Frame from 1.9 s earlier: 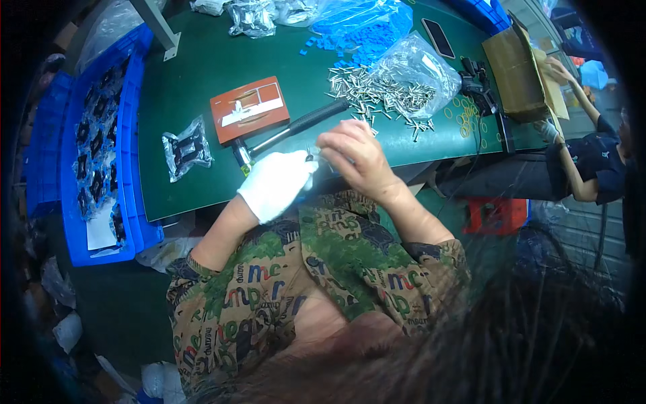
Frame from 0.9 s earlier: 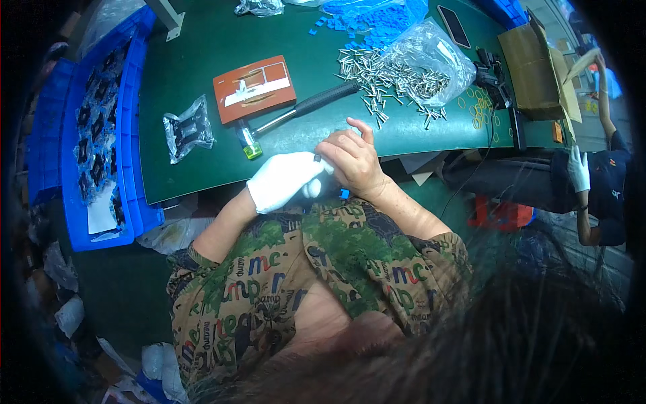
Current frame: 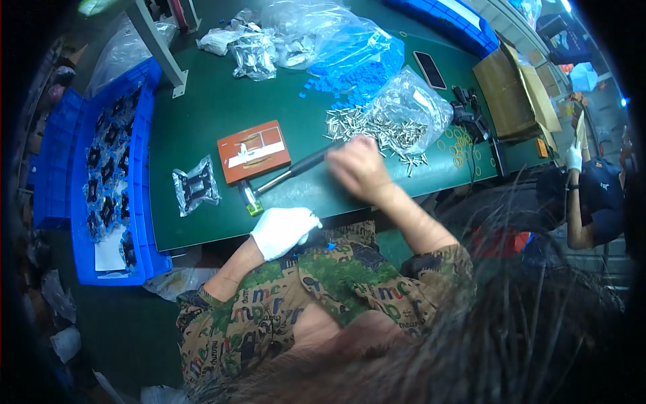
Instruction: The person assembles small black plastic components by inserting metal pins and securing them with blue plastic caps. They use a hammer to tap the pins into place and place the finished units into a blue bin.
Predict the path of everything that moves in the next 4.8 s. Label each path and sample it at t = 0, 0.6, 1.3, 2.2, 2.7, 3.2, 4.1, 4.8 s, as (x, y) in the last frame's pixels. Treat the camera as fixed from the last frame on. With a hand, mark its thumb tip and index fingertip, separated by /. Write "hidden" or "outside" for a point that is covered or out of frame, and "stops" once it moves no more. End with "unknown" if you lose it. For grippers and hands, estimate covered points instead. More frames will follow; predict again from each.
hammer with yellow-green tip: (294, 171) (294, 171) (294, 171) (294, 171) (294, 171) (294, 171) (339, 155) (342, 136)
black X-shaped bracket: (311, 236) (310, 234) (317, 250) (323, 256) (322, 254) (234, 155) (254, 145) (255, 144)
left hand: (313, 222)/(308, 231) (310, 220)/(313, 227) (324, 243)/(312, 244) (332, 249)/(321, 251) (326, 249)/(326, 253) (225, 158)/(230, 142) (252, 146)/(252, 138) (254, 153)/(254, 144)
right hand: (332, 168)/(328, 155) (304, 99)/(309, 94) (329, 231)/(329, 227) (341, 241)/(348, 238) (332, 238)/(351, 247) (307, 184)/(302, 168) (332, 159)/(327, 151) (333, 141)/(325, 121)

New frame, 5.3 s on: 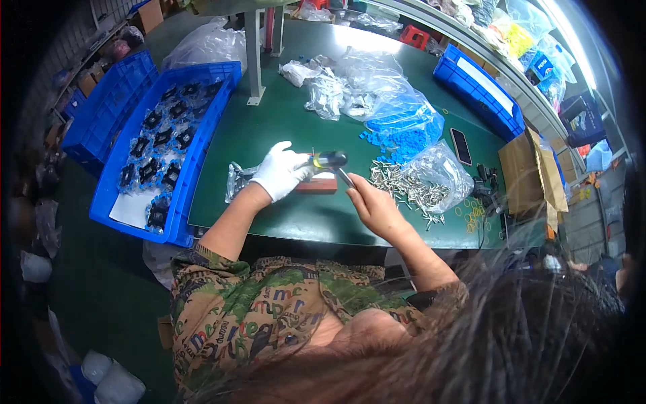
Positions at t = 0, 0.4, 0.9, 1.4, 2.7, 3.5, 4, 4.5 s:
hammer with yellow-green tip: (353, 186) (379, 190) (393, 184) (369, 186) (361, 226) (355, 220) stops
black X-shaped bracket: (307, 167) (305, 165) (293, 155) (303, 165) (262, 132) (252, 133) stops
black X-shaped bracket: (239, 181) (239, 181) (239, 181) (239, 181) (239, 181) (249, 164) (246, 168) (247, 173)
small clear plastic bag: (236, 181) (236, 181) (236, 181) (236, 181) (236, 181) (249, 163) (245, 166) (248, 169)
left hand: (306, 170)/(307, 166) (303, 169)/(303, 150) (290, 160)/(286, 155) (299, 167)/(297, 160) (254, 145)/(251, 134) (237, 150)/(237, 147) (238, 155)/(238, 150) (232, 168)/(224, 152)
right hand: (357, 189)/(355, 173) (374, 190)/(370, 177) (389, 184)/(386, 169) (365, 186)/(360, 173) (353, 227)/(352, 217) (293, 163)/(291, 159) (254, 150)/(255, 142) (258, 150)/(256, 143)

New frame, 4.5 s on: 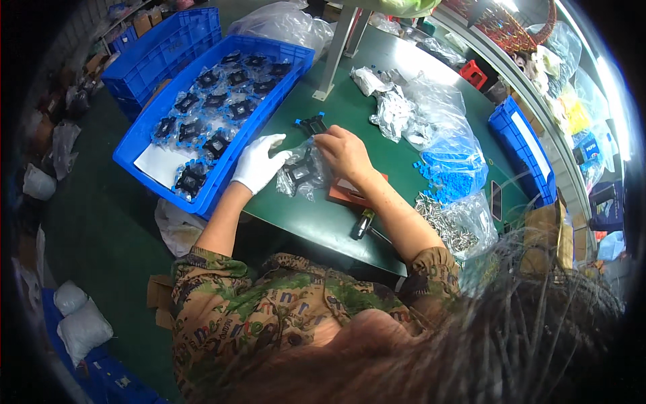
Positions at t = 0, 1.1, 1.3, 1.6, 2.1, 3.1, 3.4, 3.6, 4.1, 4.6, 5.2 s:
black X-shaped bracket: (304, 169) (359, 129) (352, 129) (357, 133) (394, 169) (406, 248) (407, 250) (416, 245) (411, 252) (418, 230) (393, 252)
small clear plastic bag: (306, 165) (429, 140) (424, 134) stops
metal pin: hidden hidden hidden hidden hidden hidden (411, 238) (397, 241) (395, 239) (404, 241) hidden
left hand: (286, 156)/(281, 137) (335, 135)/(348, 133) (324, 144)/(336, 144) (324, 143)/(335, 144) (345, 165)/(355, 153) (372, 240)/(380, 237) (382, 245)/(387, 242) (389, 245)/(394, 237) (389, 247)/(387, 245) (378, 200)/(386, 208) (371, 243)/(376, 249)
right hand: (318, 147)/(318, 140) (442, 142)/(440, 137) (434, 132)/(434, 128) (439, 124)/(443, 119) (433, 223)/(434, 216) (409, 251)/(406, 246) (416, 244)/(418, 241) (406, 247)/(402, 247) (403, 241)/(405, 237) (429, 233)/(430, 227) (400, 242)/(399, 239)

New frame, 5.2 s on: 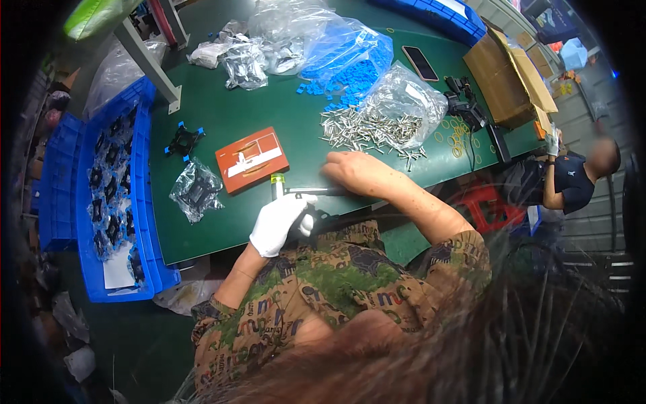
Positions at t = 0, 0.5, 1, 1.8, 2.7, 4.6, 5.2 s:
black X-shaped bracket: (306, 215) (311, 216) (312, 215) (321, 209) (319, 228) (320, 233) (323, 237)
metal pin: hidden hidden hidden (327, 190) (317, 215) hidden hidden
left hand: (301, 204)/(312, 203) (305, 201)/(314, 199) (303, 204)/(313, 201) (319, 199)/(322, 205) (316, 221)/(323, 222) (321, 221)/(327, 231) (324, 225)/(329, 233)
right hand: (335, 176)/(333, 173) (343, 177)/(331, 172) (352, 172)/(339, 167) (336, 192)/(333, 184) (327, 211)/(315, 203) (333, 108)/(327, 106) (305, 111)/(321, 109)

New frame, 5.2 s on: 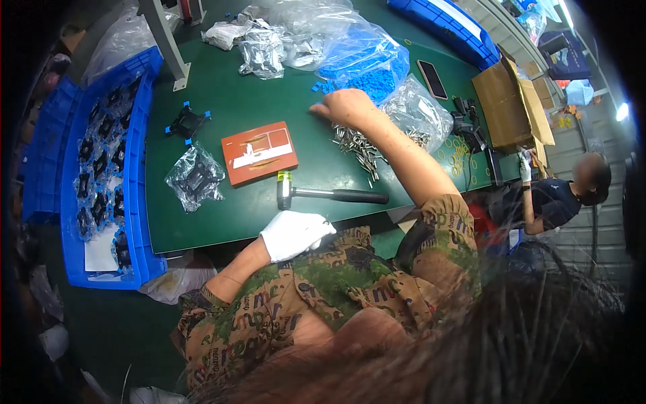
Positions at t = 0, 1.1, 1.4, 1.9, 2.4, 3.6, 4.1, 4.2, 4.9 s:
black X-shaped bracket: (323, 239) (313, 258) (313, 260) (286, 262) (307, 221) (316, 220) (316, 234) (316, 237) (318, 244)
left hand: (326, 228)/(328, 236) (318, 250)/(308, 255) (318, 254)/(308, 258) (299, 239)/(303, 245) (288, 226)/(305, 200) (313, 214)/(312, 207) (311, 229)/(319, 228) (313, 232)/(320, 233) (315, 238)/(318, 239)
right hand: (317, 109)/(332, 110) (328, 244)/(331, 239) (326, 250)/(334, 246) (336, 216)/(337, 213) (380, 187)/(371, 182) (326, 214)/(320, 208) (326, 216)/(315, 206) (324, 219)/(315, 211) (323, 224)/(317, 218)

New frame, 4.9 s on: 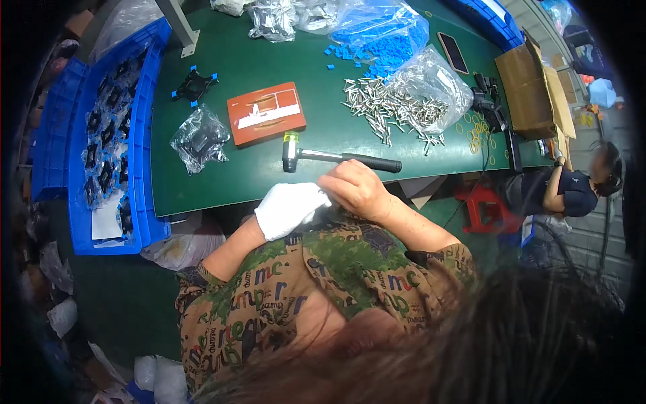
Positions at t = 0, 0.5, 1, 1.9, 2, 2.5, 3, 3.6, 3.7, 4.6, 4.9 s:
black X-shaped bracket: (323, 210) (311, 199) (312, 201) (313, 212) (313, 216) (322, 219) (322, 222) (291, 209) (293, 204) (309, 168) (314, 166)
small blue plastic cap: hidden hidden (345, 72) (327, 93) (327, 108) (327, 199) (327, 206) (280, 217) (284, 218) (312, 198) (313, 194)
metal pin: hidden hidden hidden hidden hidden hidden hidden hidden hidden (335, 132) (319, 144)
left hand: (320, 203)/(323, 206) (317, 188)/(320, 191) (318, 189)/(321, 194) (316, 204)/(315, 203) (317, 207)/(312, 207) (324, 210)/(319, 211) (327, 217)/(321, 222) (304, 191)/(315, 193) (299, 185)/(313, 182) (308, 157)/(315, 151) (313, 158)/(315, 151)
right hand: (329, 190)/(323, 183) (339, 71)/(340, 67) (350, 74)/(348, 69) (330, 100)/(340, 99) (330, 142)/(339, 142) (335, 204)/(337, 201) (330, 210)/(342, 219) (352, 140)/(351, 138) (359, 126)/(358, 121) (342, 136)/(342, 134) (329, 150)/(328, 146)

